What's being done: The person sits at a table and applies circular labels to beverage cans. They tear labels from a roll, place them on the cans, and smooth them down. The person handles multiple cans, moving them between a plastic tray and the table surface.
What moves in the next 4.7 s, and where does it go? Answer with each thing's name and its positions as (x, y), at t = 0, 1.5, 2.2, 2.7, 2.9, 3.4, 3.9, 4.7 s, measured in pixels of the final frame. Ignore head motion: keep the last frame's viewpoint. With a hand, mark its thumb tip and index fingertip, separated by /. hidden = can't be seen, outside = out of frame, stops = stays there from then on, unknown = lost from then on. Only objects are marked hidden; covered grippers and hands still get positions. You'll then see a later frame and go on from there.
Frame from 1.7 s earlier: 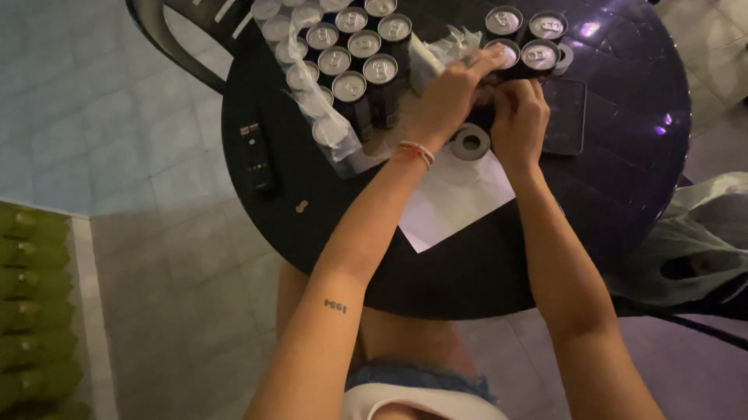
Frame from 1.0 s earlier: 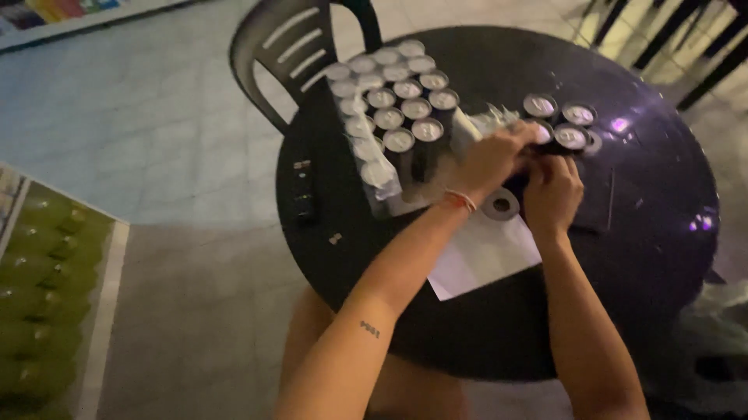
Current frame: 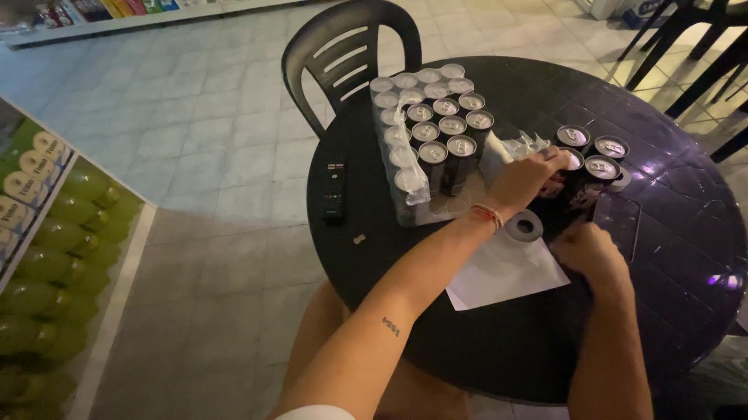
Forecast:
white label roll: (525, 226) (504, 222) (525, 211) (522, 207) (519, 210) (515, 208) (517, 209) (512, 219)
left hand: (548, 171)/(569, 161) (515, 235)/(514, 215) (517, 236)/(509, 205) (512, 226)/(511, 208) (506, 222)/(510, 211) (503, 225)/(506, 220) (510, 234)/(512, 228) (504, 227)/(507, 221)
right hand: (559, 250)/(558, 256) (519, 231)/(516, 234) (528, 209)/(534, 217) (519, 213)/(526, 221) (514, 214)/(521, 212) (514, 216)/(516, 216) (522, 212)/(521, 209) (511, 258)/(520, 233)

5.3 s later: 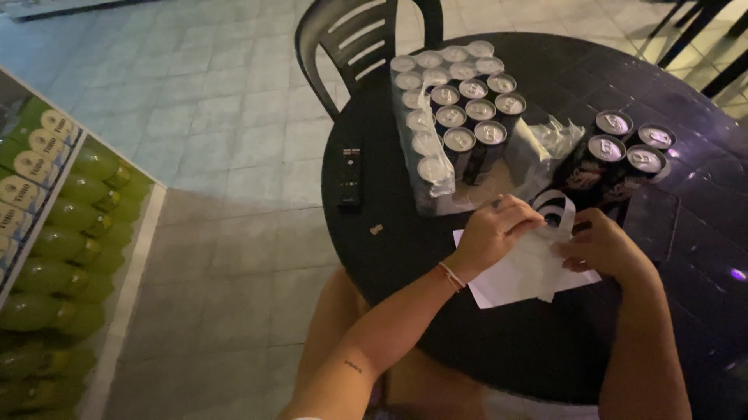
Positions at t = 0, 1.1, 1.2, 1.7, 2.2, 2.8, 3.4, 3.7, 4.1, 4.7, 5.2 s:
black beverage can: (485, 149) (506, 148) (496, 153) (493, 158) (513, 147) (507, 178) (500, 184) (498, 186) (499, 184) (647, 118) (626, 104)
left hand: (540, 227)/(539, 219) (501, 183)/(502, 183) (502, 185)/(502, 183) (505, 187)/(506, 185) (495, 183)/(502, 184) (507, 188)/(493, 180) (503, 188)/(485, 180) (504, 191)/(485, 178) (505, 190)/(478, 179) (512, 201)/(503, 203) (538, 240)/(530, 229)
right hand: (553, 249)/(569, 227) (481, 155)/(503, 137) (484, 171)/(483, 129) (482, 173)/(497, 141) (487, 148)/(509, 127) (488, 159)/(521, 167) (484, 166)/(511, 165) (479, 166)/(510, 168) (479, 168)/(513, 170) (611, 89)/(639, 131) (601, 108)/(628, 96)

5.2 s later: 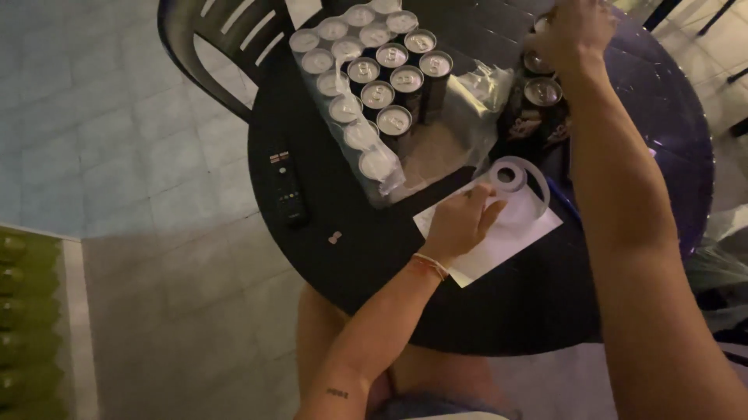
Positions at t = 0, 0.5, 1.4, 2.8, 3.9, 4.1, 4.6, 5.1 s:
black beverage can: (434, 81) (434, 81) (451, 115) (460, 137) (462, 178) stops
left hand: (502, 206)/(491, 195) (504, 205)/(495, 198) (461, 162)/(476, 174) (474, 180)/(470, 153) (502, 201)/(495, 183) (546, 238)/(545, 219) (528, 219)/(522, 208) (522, 216)/(510, 203)
right hand: (526, 40)/(549, 21) (508, 36)/(525, 4) (449, 109)/(456, 63) (475, 114)/(463, 89) (542, 209)/(567, 220) (545, 205)/(564, 199) (526, 202)/(535, 224) (542, 178)/(541, 190)

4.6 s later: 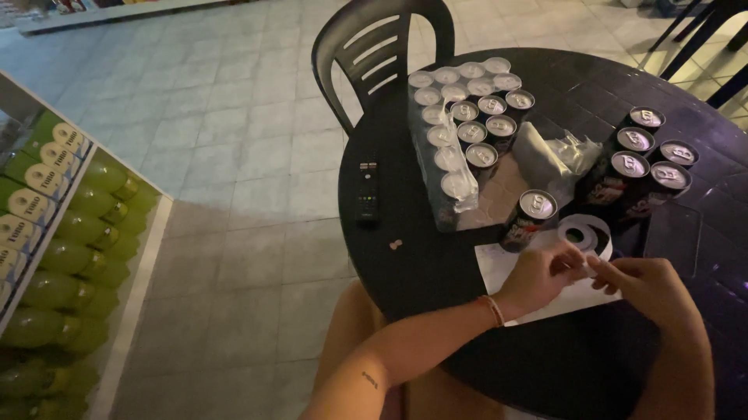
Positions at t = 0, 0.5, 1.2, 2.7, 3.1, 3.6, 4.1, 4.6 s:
left hand: (590, 273)/(585, 263) (583, 273)/(573, 257) (594, 279)/(574, 276) (545, 246)/(546, 240) (535, 237)/(515, 231) (535, 235)/(514, 225) (541, 231)/(516, 203) (538, 229)/(524, 193)
right hand: (590, 263)/(594, 288) (612, 241)/(608, 253) (617, 239)/(614, 245) (602, 249)/(606, 236) (601, 247)/(610, 237) (598, 247)/(607, 236) (594, 248)/(603, 237) (589, 248)/(591, 239)

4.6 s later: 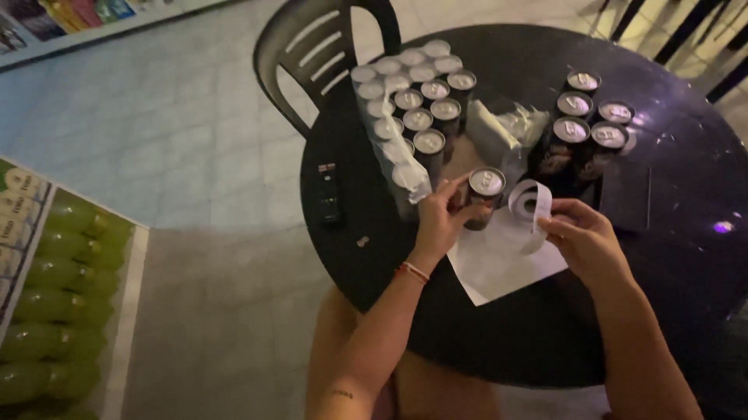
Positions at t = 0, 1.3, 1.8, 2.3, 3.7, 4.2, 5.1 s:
white label roll: (529, 204) (532, 205) (537, 201) (540, 203) (508, 207) (503, 209) (511, 201)
black beverage can: (482, 196) (528, 116) (664, 29) (622, 86) (605, 96) stops
black beverage can: (445, 119) (445, 119) (445, 119) (445, 119) (445, 119) (456, 124) (469, 150)
left hand: (487, 207)/(472, 174) (564, 131)/(553, 74) (674, 52)/(702, 11) (637, 103)/(648, 89) (499, 223)/(501, 217) stops
right hand: (540, 218)/(543, 208) (498, 231)/(500, 221) (505, 226)/(506, 221) (504, 225)/(505, 222) (489, 150)/(494, 136) (443, 145)/(437, 104) (488, 153)/(457, 139)

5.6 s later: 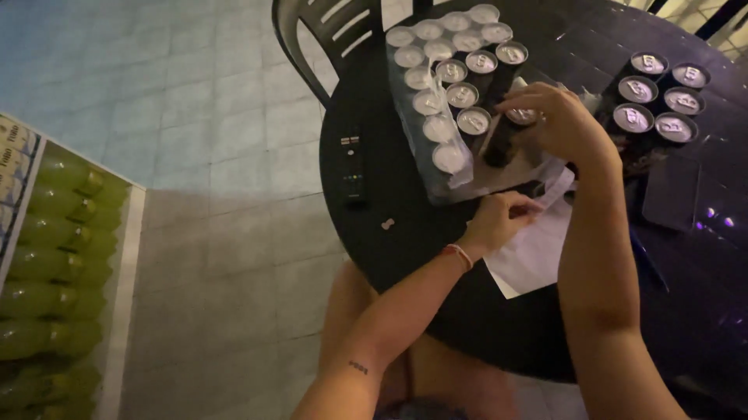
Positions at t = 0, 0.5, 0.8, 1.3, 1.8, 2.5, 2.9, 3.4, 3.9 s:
white label roll: (552, 189) (544, 192) (541, 202) (544, 189) (558, 188) (550, 187) (524, 190) (523, 187) (547, 188)
left hand: (536, 219)/(543, 208) (537, 218)/(541, 208) (536, 211)/(536, 197) (530, 195)/(514, 190) (535, 196)/(506, 189) (522, 203)/(501, 199) (527, 199)/(503, 203) (530, 201)/(508, 202) (530, 201)/(512, 201)
right hand: (531, 133)/(497, 111) (500, 136)/(513, 97) (532, 172)/(545, 161) (523, 214)/(553, 186) (533, 210)/(536, 197) (526, 205)/(529, 203) (515, 144)/(519, 140) (514, 139)/(521, 144) (518, 138)/(540, 87)

